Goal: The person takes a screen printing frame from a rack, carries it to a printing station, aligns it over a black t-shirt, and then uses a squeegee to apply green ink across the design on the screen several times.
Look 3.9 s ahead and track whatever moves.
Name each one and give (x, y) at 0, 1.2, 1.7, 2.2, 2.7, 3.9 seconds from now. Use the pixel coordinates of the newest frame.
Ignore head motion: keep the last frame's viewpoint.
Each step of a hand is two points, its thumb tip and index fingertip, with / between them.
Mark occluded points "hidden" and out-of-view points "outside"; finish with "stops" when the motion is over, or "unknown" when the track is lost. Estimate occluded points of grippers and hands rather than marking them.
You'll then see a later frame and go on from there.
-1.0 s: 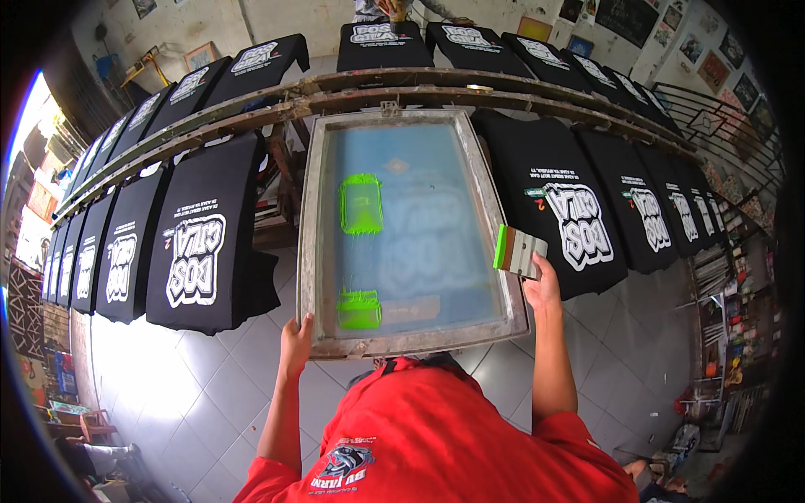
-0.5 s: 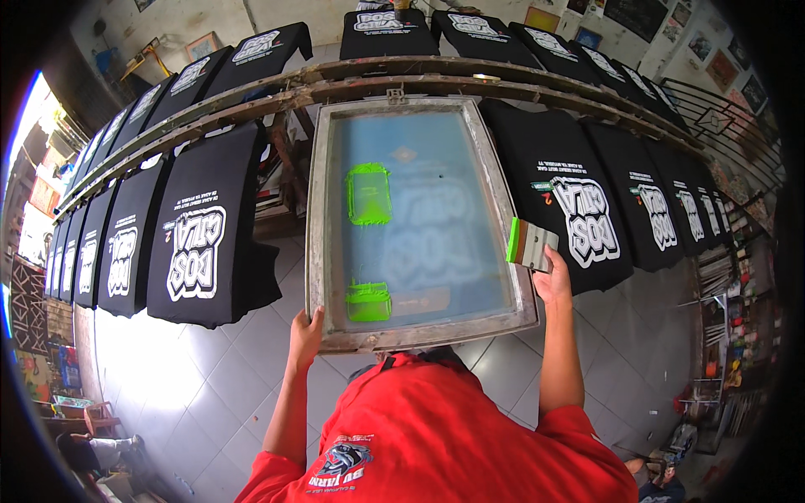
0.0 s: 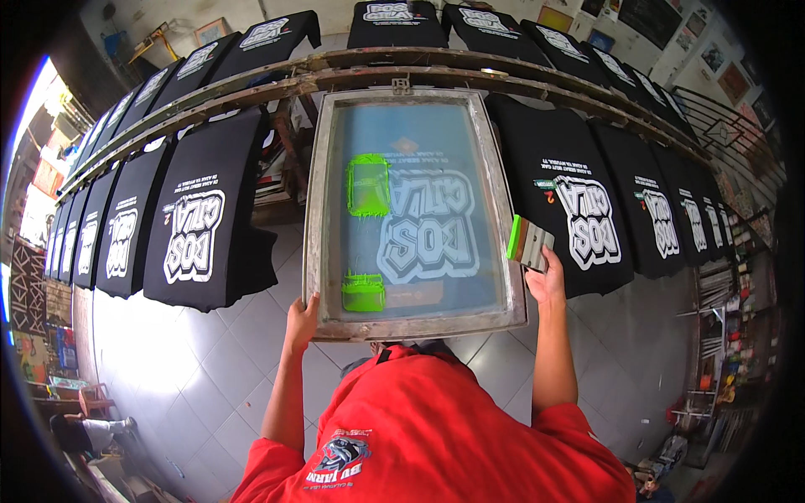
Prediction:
screen printing frame with blue mesh: (411, 214) (398, 209) (401, 209) (397, 208) (395, 208) (404, 212)
small squeegee with green-inked blade: (530, 244) (366, 161) (367, 162) (369, 199) (368, 208) (446, 189)
right hand: (545, 247)/(533, 238) (373, 169)/(378, 157) (378, 172)/(378, 163) (380, 206)/(381, 194) (379, 209)/(378, 200) (461, 187)/(460, 187)

